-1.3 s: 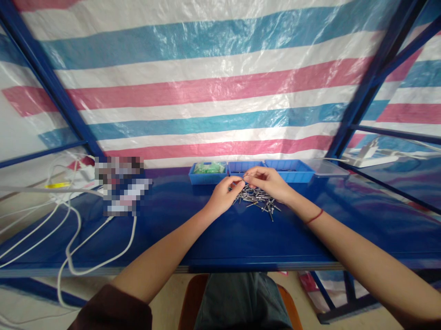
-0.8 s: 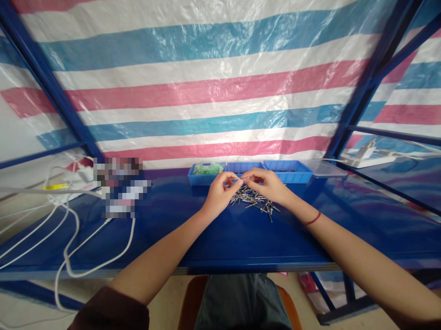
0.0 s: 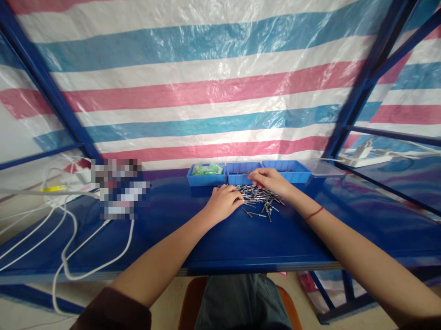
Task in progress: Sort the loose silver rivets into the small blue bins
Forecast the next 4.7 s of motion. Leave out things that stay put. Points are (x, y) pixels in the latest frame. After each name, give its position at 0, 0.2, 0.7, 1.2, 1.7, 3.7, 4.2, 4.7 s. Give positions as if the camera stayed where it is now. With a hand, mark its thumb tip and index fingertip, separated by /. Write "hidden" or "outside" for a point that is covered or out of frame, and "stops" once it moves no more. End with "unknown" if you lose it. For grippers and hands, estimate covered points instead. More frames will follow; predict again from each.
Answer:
left hand: (244, 201)/(242, 202) (241, 194)/(241, 196) (240, 186)/(240, 185) stops
right hand: (250, 176)/(251, 181) (246, 192)/(244, 194) (238, 193)/(237, 195) (239, 189)/(239, 192) (242, 185)/(244, 185) (277, 161)/(276, 154) (269, 173)/(264, 173) (254, 206)/(255, 209)

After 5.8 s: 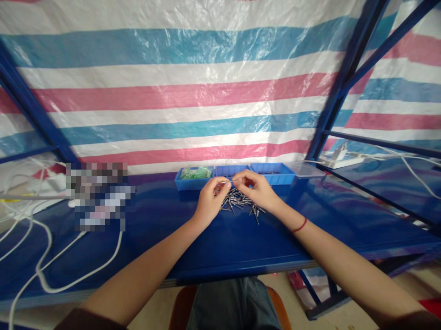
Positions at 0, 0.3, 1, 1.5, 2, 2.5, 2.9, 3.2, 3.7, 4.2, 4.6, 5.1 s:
silver rivet: (230, 181) (239, 175) hidden hidden hidden hidden hidden hidden hidden hidden hidden hidden
silver rivet: hidden hidden hidden hidden (223, 184) (226, 181) (234, 176) hidden hidden hidden hidden hidden
left hand: (230, 185)/(229, 183) (230, 189)/(228, 180) (223, 195)/(221, 198) (224, 195)/(222, 197) (223, 182)/(224, 186) (227, 184)/(228, 184) (226, 186)/(224, 175) (231, 197)/(232, 197) (236, 206)/(235, 206) (227, 186)/(229, 188) (231, 189)/(232, 188) (228, 189)/(227, 187)
right hand: (235, 184)/(232, 183) (244, 172)/(244, 177) (236, 187)/(237, 194) (233, 198)/(232, 198) (223, 187)/(223, 186) (224, 182)/(224, 182) (236, 174)/(238, 180) (265, 161)/(257, 169) (237, 178)/(239, 186) (231, 187)/(227, 186) stops

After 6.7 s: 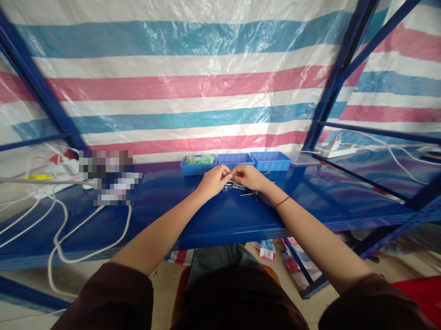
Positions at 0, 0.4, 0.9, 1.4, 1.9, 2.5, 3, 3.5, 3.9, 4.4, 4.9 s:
left hand: (230, 176)/(229, 175) (229, 173)/(230, 174) (226, 170)/(228, 170) (229, 173)/(230, 174) (234, 187)/(224, 188) (226, 172)/(229, 170) (230, 171)/(230, 170) (231, 174)/(230, 174) (230, 172)/(228, 169) (237, 191)/(234, 188) (228, 171)/(229, 174)
right hand: (232, 177)/(230, 179) (232, 176)/(229, 178) (234, 171)/(234, 173) (236, 165)/(238, 167) (261, 154)/(264, 150) (232, 177)/(230, 176) (230, 170)/(230, 170) (232, 172)/(231, 171) (234, 169)/(234, 174) (254, 151)/(251, 161) (235, 168)/(232, 169)

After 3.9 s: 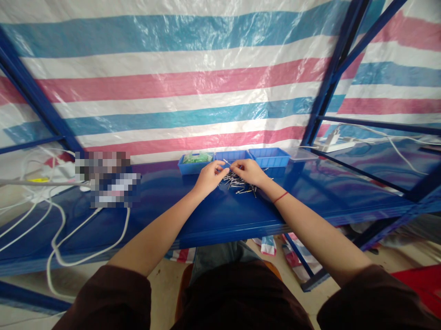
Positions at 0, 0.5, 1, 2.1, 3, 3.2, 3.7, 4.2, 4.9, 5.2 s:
left hand: (228, 170)/(226, 166) (235, 188)/(233, 186) (226, 169)/(227, 171) (224, 167)/(224, 165) (239, 189)/(237, 191) (232, 176)/(232, 178) (229, 171)/(229, 172) (228, 170)/(227, 170) (236, 183)/(237, 183) (243, 191)/(241, 191)
right hand: (232, 166)/(232, 171) (252, 148)/(249, 158) (233, 166)/(231, 167) (229, 166)/(229, 167) (249, 148)/(245, 158) (239, 162)/(236, 162) (229, 169)/(230, 170) (231, 168)/(231, 169) (258, 146)/(254, 154) (251, 152)/(247, 158)

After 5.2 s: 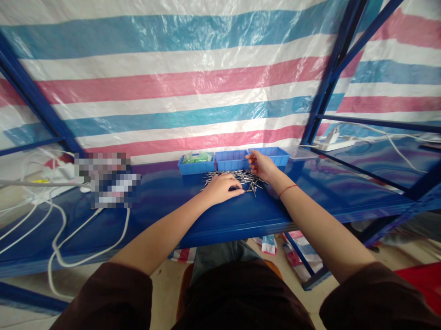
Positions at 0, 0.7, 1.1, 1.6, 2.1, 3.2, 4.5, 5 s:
silver rivet: (247, 192) (229, 167) (230, 165) (231, 161) (232, 162) hidden hidden hidden
silver rivet: hidden hidden hidden hidden hidden (227, 173) (228, 163) (234, 159)
left hand: (243, 191)/(241, 190) (226, 167)/(226, 168) (228, 166)/(227, 166) (226, 165)/(227, 165) (228, 167)/(229, 168) (225, 173)/(225, 175) (225, 165)/(224, 165) (230, 172)/(230, 169)
right hand: (251, 151)/(247, 157) (231, 166)/(235, 172) (232, 164)/(234, 169) (232, 162)/(235, 166) (232, 164)/(232, 163) (230, 176)/(227, 177) (228, 166)/(229, 166) (235, 158)/(233, 158)

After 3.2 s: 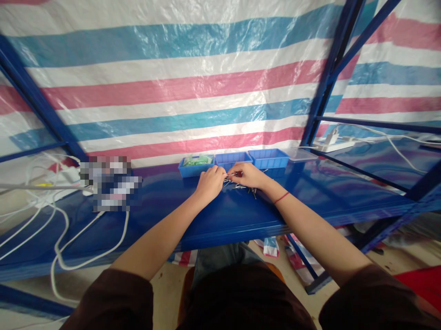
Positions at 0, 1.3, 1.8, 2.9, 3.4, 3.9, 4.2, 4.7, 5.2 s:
silver rivet: (227, 175) (227, 165) (233, 161) hidden hidden hidden hidden hidden hidden
silver rivet: hidden hidden hidden (229, 175) (229, 165) (229, 163) (230, 161) (231, 157) (258, 149)
left hand: (225, 175)/(225, 177) (225, 167)/(224, 167) (230, 174)/(229, 171) (225, 177)/(228, 176) (228, 169)/(228, 165) (225, 162)/(226, 163) (226, 163)/(226, 160) (226, 164)/(227, 163) (228, 172)/(230, 171)
right hand: (230, 178)/(227, 179) (228, 168)/(229, 168) (234, 160)/(233, 160) (230, 177)/(229, 177) (229, 168)/(229, 172) (230, 163)/(230, 168) (233, 161)/(233, 164) (234, 158)/(233, 157) (258, 150)/(257, 149)

